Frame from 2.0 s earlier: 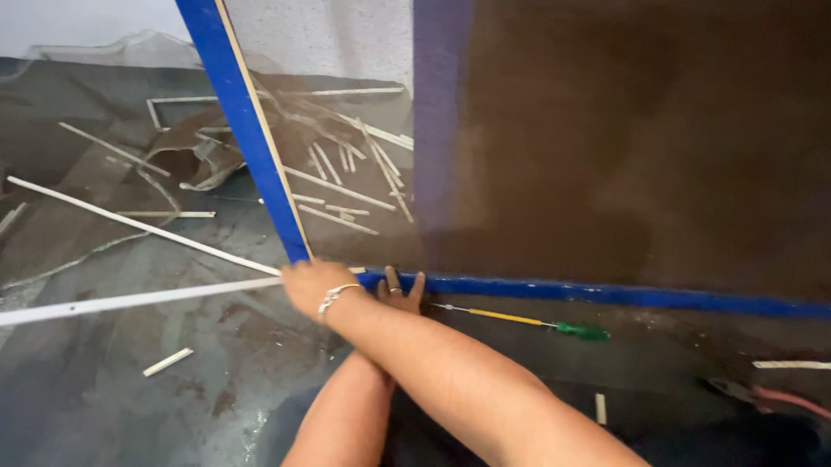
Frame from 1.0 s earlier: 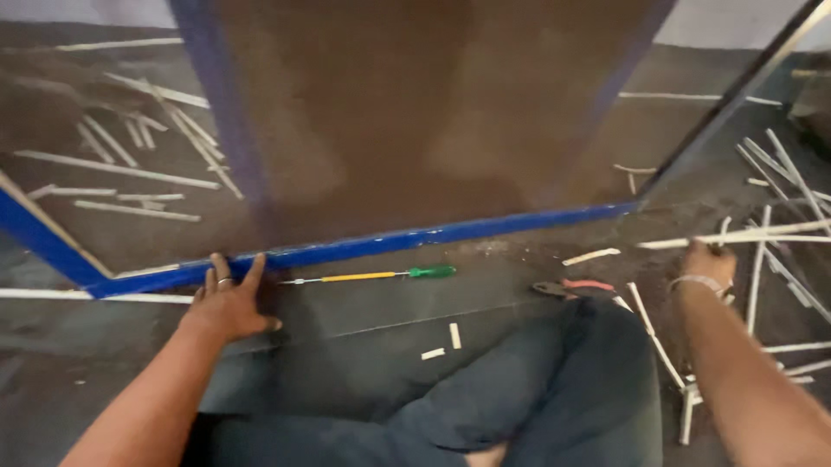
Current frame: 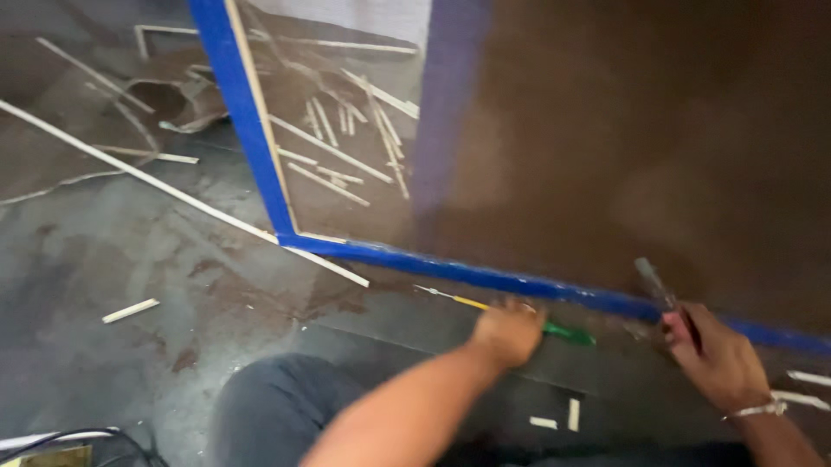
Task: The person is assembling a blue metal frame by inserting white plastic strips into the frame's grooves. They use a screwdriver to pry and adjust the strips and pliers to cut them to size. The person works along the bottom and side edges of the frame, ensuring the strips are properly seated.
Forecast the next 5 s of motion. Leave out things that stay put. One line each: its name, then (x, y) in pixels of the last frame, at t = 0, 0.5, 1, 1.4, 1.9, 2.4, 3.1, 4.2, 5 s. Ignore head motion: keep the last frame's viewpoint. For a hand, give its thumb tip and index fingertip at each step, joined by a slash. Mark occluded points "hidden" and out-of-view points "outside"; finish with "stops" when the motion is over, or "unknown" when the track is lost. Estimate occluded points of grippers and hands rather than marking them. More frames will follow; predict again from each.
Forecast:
green-handled screwdriver with yellow shaft: (506, 314) (390, 173) (256, 166) (284, 158) (255, 146) (317, 142) (321, 147) (262, 217) (412, 287)
red-handled pliers: (673, 309) (629, 307) (609, 333) (609, 333) (607, 330) (535, 217) (239, 71) (386, 317) (386, 317)
blue metal frame with mesh: (532, 143) (532, 143) (532, 143) (532, 143) (532, 143) (532, 143) (532, 143) (492, 130) (501, 128)
left hand: (527, 336)/(532, 316) (406, 189)/(406, 172) (264, 135)/(258, 164) (299, 126)/(294, 156) (246, 110)/(253, 100) (327, 121)/(327, 119) (330, 131)/(329, 118) (279, 158)/(286, 160) (287, 163)/(298, 170)
right hand: (669, 338)/(677, 307) (633, 335)/(639, 309) (628, 355)/(621, 319) (630, 356)/(621, 321) (627, 353)/(617, 316) (562, 227)/(562, 204) (335, 103)/(339, 68) (224, 175)/(224, 172) (437, 320)/(423, 294)

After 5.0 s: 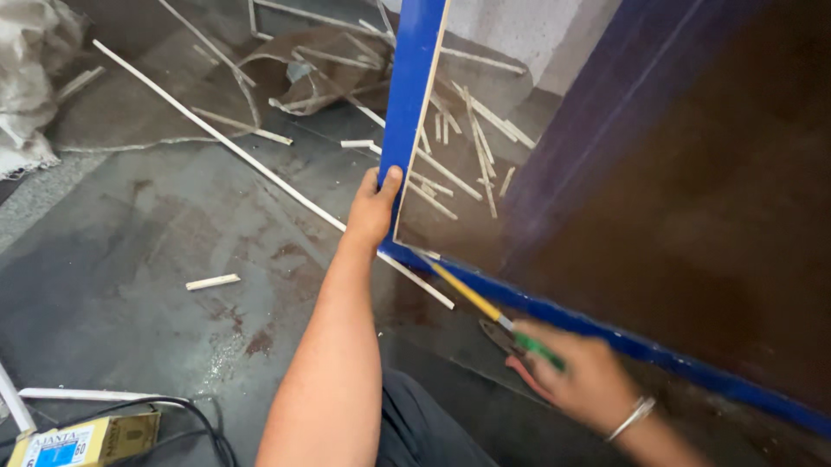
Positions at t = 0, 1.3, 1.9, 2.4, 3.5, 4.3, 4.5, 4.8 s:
green-handled screwdriver with yellow shaft: (499, 317) (484, 338) (508, 283) hidden (479, 244) (487, 380) (472, 396) (472, 396)
blue metal frame with mesh: (610, 169) (621, 186) (619, 172) (604, 174) (616, 194) (627, 183) (618, 182) (612, 180)
left hand: (397, 167)/(400, 174) (402, 170)/(404, 174) (405, 168)/(407, 174) (407, 173)/(416, 176) (416, 167)/(413, 172) (414, 172)/(412, 178) stops
right hand: (527, 358)/(515, 327) (505, 398)/(499, 356) (542, 305)/(523, 285) (395, 269)/(405, 274) (470, 263)/(501, 264) (502, 392)/(507, 374) (448, 287)/(465, 277) (429, 242)/(435, 256)

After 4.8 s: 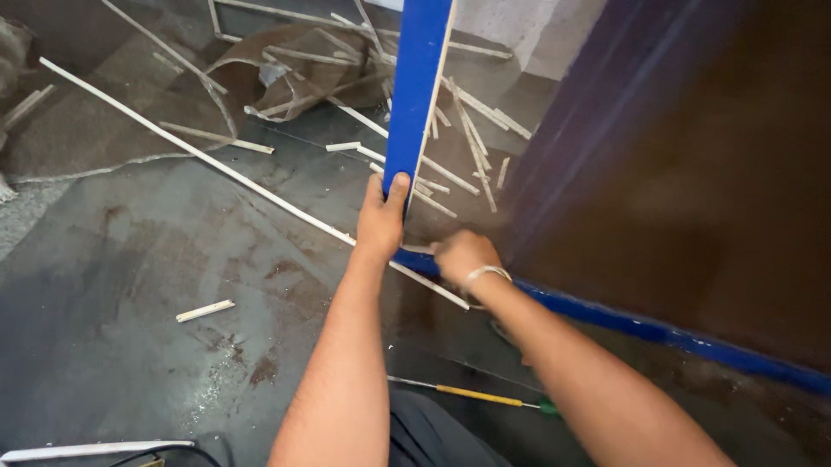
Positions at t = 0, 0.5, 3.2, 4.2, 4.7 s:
green-handled screwdriver with yellow shaft: (483, 396) (483, 396) (483, 396) (475, 373) (727, 334)
red-handled pliers: (538, 354) (538, 354) (538, 354) (652, 374) outside
blue metal frame with mesh: (617, 162) (620, 163) (752, 191) (701, 197) (701, 197)
short white plastic strip: (421, 248) (456, 264) hidden hidden hidden
left hand: (403, 173)/(401, 177) (405, 176)/(401, 177) (499, 84)/(463, 4) (504, 370)/(502, 364) (745, 290)/(696, 311)
right hand: (425, 241)/(433, 255) (474, 259)/(470, 280) outside (635, 384)/(617, 354) (830, 400)/(802, 359)

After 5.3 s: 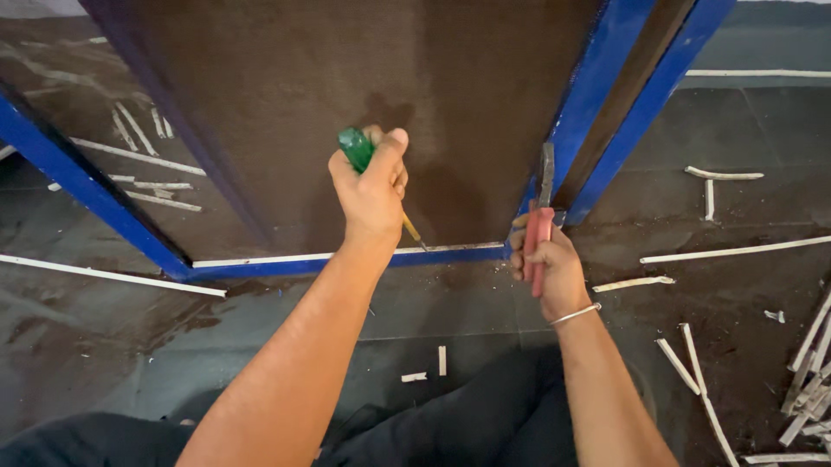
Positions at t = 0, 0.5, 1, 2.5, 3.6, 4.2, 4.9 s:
green-handled screwdriver with yellow shaft: (383, 188) (411, 179) (449, 200) (456, 185) (470, 334) (529, 276) (498, 336)
red-handled pliers: (541, 221) (546, 207) (568, 116) (595, 301) (562, 316) stops
blue metal frame with mesh: (331, 117) (331, 117) (331, 117) (331, 117) (317, 119) (311, 118) (320, 120)
left hand: (399, 132)/(382, 166) (443, 140)/(436, 146) (491, 196)/(479, 184) (410, 252)/(412, 226) (396, 277)/(396, 232) (395, 264)/(400, 233) (408, 275)/(399, 241)
right hand: (538, 252)/(519, 224) (547, 245)/(535, 210) (578, 151)/(592, 93) (584, 307)/(600, 287) (479, 407)/(484, 411) (568, 329)/(548, 284) (535, 342)/(523, 314)

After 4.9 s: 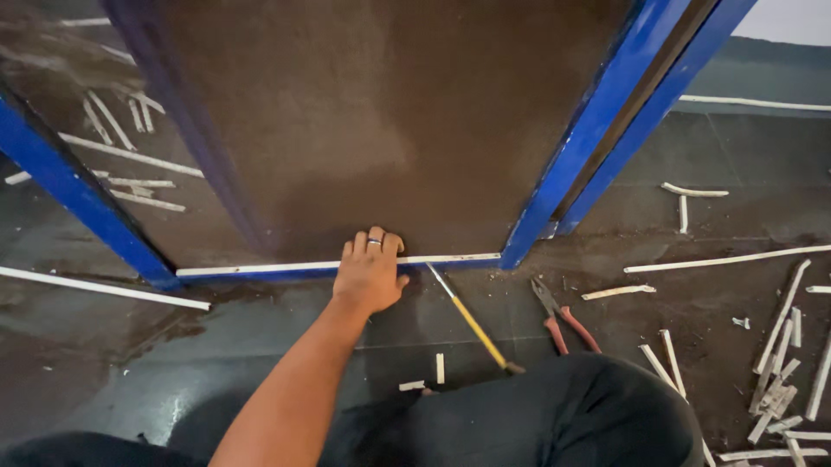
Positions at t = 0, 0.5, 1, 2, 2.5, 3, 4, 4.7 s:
green-handled screwdriver with yellow shaft: (487, 341) (507, 275) (533, 310) (483, 267) (525, 311) (481, 321) (520, 280) (487, 254)
blue metal frame with mesh: (331, 123) (326, 130) (323, 116) (324, 136) (304, 123) (317, 111) (312, 128) (316, 129)
left hand: (405, 281)/(397, 247) (405, 264)/(395, 244) (405, 266)/(399, 246) (409, 269)/(404, 258) (399, 261)/(394, 248) (391, 250)/(383, 244) (402, 253)/(395, 240) (402, 256)/(397, 242)
right hand: (528, 347)/(515, 320) (541, 295)/(527, 282) (558, 327)/(538, 311) (490, 260)/(503, 271) (550, 333)/(543, 323) (524, 341)/(508, 324) (536, 299)/(541, 298) (490, 251)/(496, 255)

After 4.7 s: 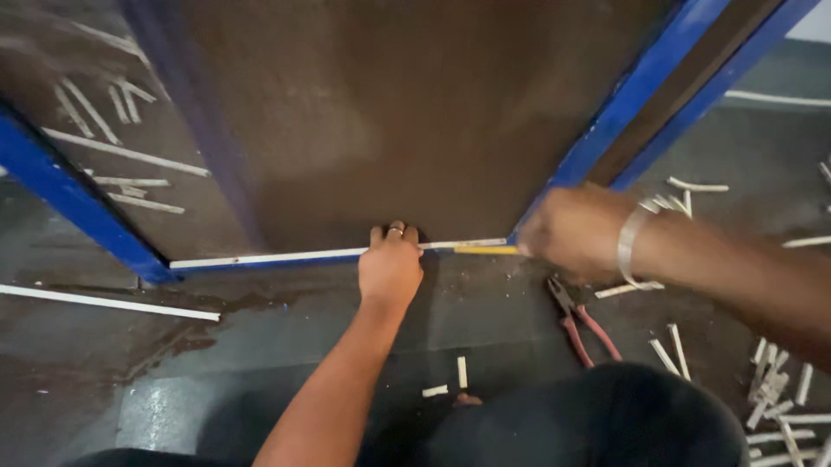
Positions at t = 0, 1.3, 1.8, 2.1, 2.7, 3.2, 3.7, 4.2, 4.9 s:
green-handled screwdriver with yellow shaft: (506, 250) (518, 293) (517, 281) (521, 269) (522, 274) (488, 278) (453, 271) (420, 276) (333, 231)
blue metal frame with mesh: (338, 123) (349, 131) (354, 122) (359, 121) (351, 117) (356, 102) (436, 95) (447, 108) (399, 123)
left hand: (418, 252)/(412, 238) (409, 260)/(408, 243) (411, 253)/(407, 244) (410, 256)/(407, 245) (413, 254)/(411, 245) (191, 248)/(164, 260) (240, 255)/(181, 221) (252, 248)/(189, 216) (353, 245)/(343, 197)
right hand: (526, 254)/(529, 257) (558, 312)/(545, 301) (549, 303)/(536, 285) (570, 281)/(557, 271) (560, 287)/(563, 267) (540, 299)/(524, 265) (492, 293)/(479, 261) (465, 291)/(441, 261) (297, 210)/(342, 188)

